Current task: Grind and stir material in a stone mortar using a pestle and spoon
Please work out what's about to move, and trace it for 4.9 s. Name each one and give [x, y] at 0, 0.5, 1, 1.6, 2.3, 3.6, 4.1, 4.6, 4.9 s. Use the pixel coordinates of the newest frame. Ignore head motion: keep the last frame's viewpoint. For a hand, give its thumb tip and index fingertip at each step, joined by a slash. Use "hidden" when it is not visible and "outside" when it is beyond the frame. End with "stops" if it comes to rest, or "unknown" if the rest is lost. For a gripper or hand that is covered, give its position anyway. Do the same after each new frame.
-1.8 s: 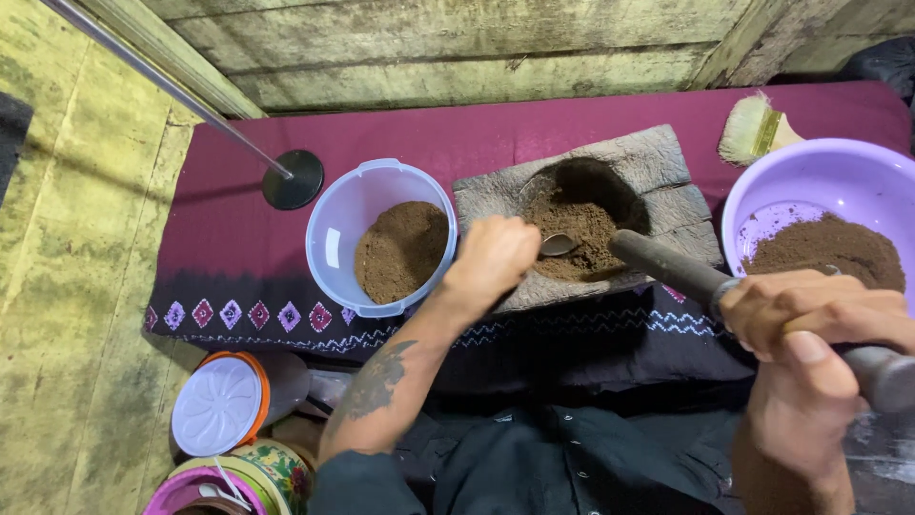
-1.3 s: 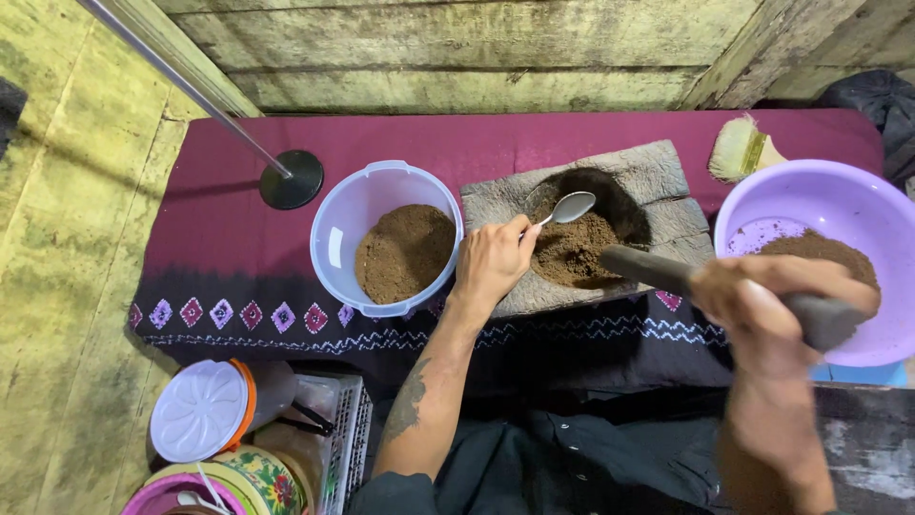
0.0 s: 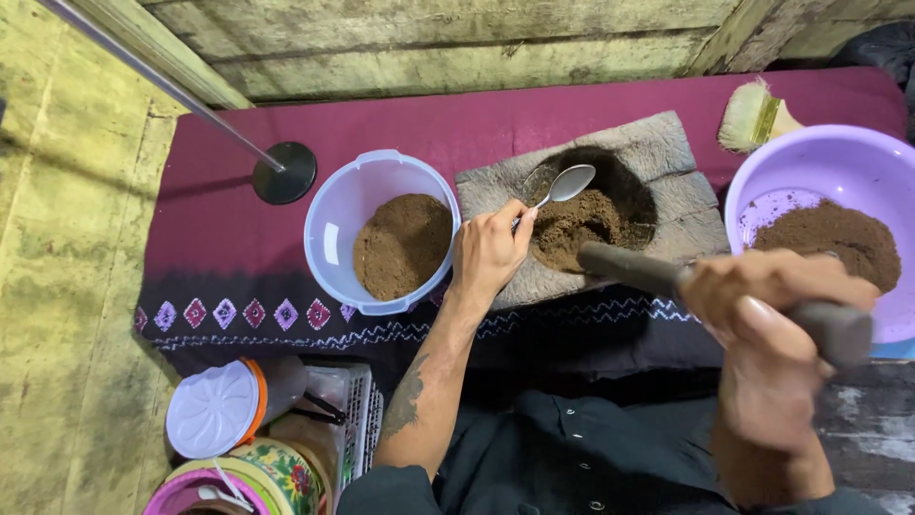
long dark pestle: [686, 283] [636, 267] [652, 243] [713, 278] [727, 288] [708, 269] [731, 262] [718, 260] [726, 259]
small metal spoon: [540, 203] [545, 203] [543, 202] [574, 227] hidden [548, 233] [557, 252] [561, 234] [563, 224]
left hand: [532, 210]/[522, 223] [533, 217]/[525, 226] [531, 211]/[521, 223] [566, 210]/[543, 228] [547, 225]/[547, 234] [529, 220]/[512, 242] [539, 235]/[542, 243] [577, 228]/[563, 244] [546, 219]/[535, 233]
right hand: [726, 308]/[764, 326] [648, 277]/[658, 304] [667, 249]/[673, 271] [780, 329]/[784, 351] [783, 334]/[788, 354] [761, 306]/[765, 328] [799, 294]/[791, 318] [775, 295]/[779, 315] [794, 293]/[791, 317]

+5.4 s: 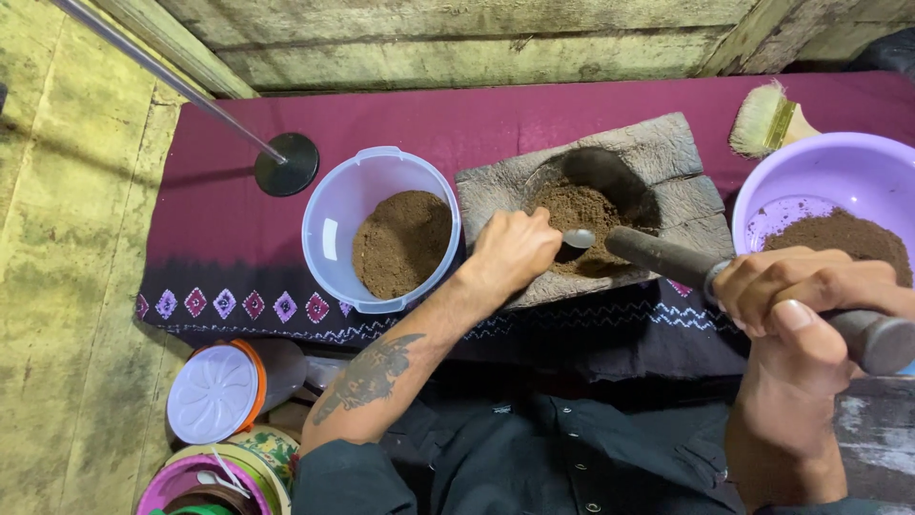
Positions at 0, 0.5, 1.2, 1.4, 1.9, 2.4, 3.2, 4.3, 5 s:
long dark pestle: [715, 276] [642, 257] [606, 278] [622, 280] [596, 278] [679, 295] [701, 299] [635, 265] [635, 272]
small metal spoon: [559, 236] [540, 206] [540, 202] [541, 201] [541, 201] [573, 202] hidden [539, 203] [539, 206]
left hand: [552, 233]/[528, 246] [538, 210]/[521, 220] [530, 208]/[529, 212] [532, 211]/[526, 215] [529, 204]/[524, 215] [564, 197]/[545, 216] [549, 231]/[548, 234] [536, 210]/[526, 216] [535, 210]/[526, 217]
right hand: [779, 312]/[788, 336] [665, 261]/[677, 280] [605, 291]/[620, 317] [631, 289]/[650, 315] [602, 291]/[621, 313] [725, 345]/[742, 364] [749, 343]/[760, 367] [652, 275]/[671, 302] [655, 271]/[665, 296]

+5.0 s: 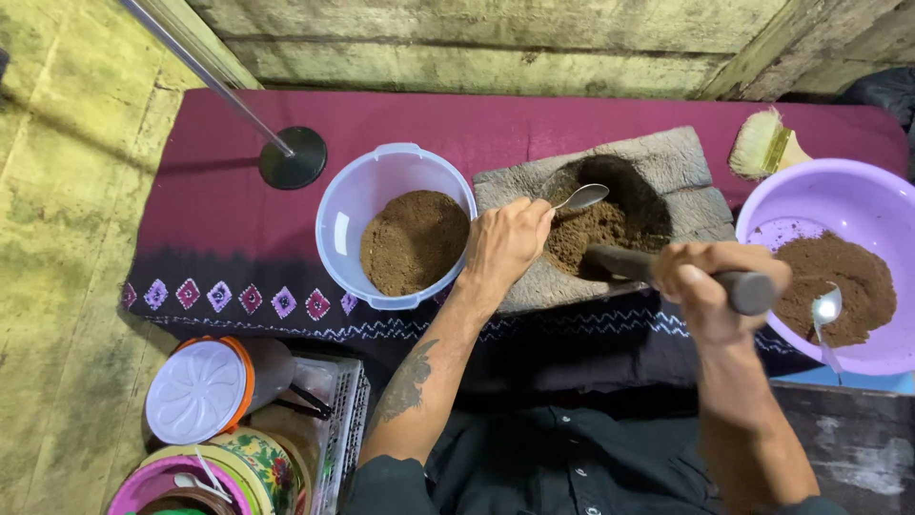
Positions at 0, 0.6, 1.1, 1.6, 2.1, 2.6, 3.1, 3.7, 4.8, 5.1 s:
long dark pestle: [662, 270] [649, 279] [726, 298] [732, 302] [718, 297] [732, 278] [667, 269] [628, 275] [746, 298] [754, 304]
small metal spoon: [556, 207] [559, 207] [588, 232] [582, 227] [574, 220] [566, 214] [560, 208] [560, 205] [576, 200] [595, 239]
left hand: [552, 211]/[542, 218] [551, 213]/[545, 215] [580, 211]/[559, 231] [552, 212]/[541, 243] [547, 221]/[545, 235] [550, 217]/[542, 226] [553, 214]/[543, 219] [553, 216]/[548, 218] [570, 196]/[553, 210] [584, 224]/[568, 238]
right hand: [684, 270]/[690, 295] [661, 287]/[673, 318] [781, 344]/[793, 368] [784, 345]/[789, 367] [782, 337]/[784, 352] [799, 297]/[802, 319] [689, 266]/[694, 292] [627, 285]/[643, 317] [796, 350]/[801, 374] [827, 354]/[825, 377]

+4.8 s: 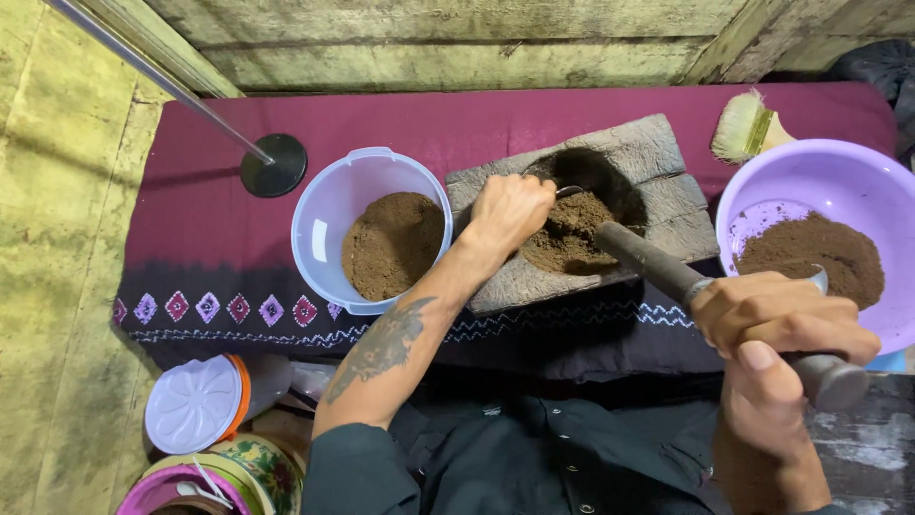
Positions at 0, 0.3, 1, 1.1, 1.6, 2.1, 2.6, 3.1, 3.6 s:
long dark pestle: [693, 290] [705, 295] [699, 287] [701, 286] [695, 284] [693, 269] [616, 264] [625, 273] [631, 277]
small metal spoon: [552, 193] [572, 232] [554, 222] [551, 220] [538, 212] [546, 200] [537, 198] stops
left hand: [545, 189]/[529, 205] [560, 217]/[545, 232] [538, 207]/[533, 225] [532, 220]/[532, 230] [533, 210]/[515, 232] [540, 208]/[520, 220] [533, 204]/[516, 214] stops
right hand: [739, 342]/[750, 364] [772, 344]/[777, 366] [753, 337]/[766, 359] [754, 334]/[766, 357] [754, 327]/[761, 348] [759, 290]/[767, 314] [633, 264]/[639, 288] [656, 288]/[677, 309] [659, 291]/[697, 326]

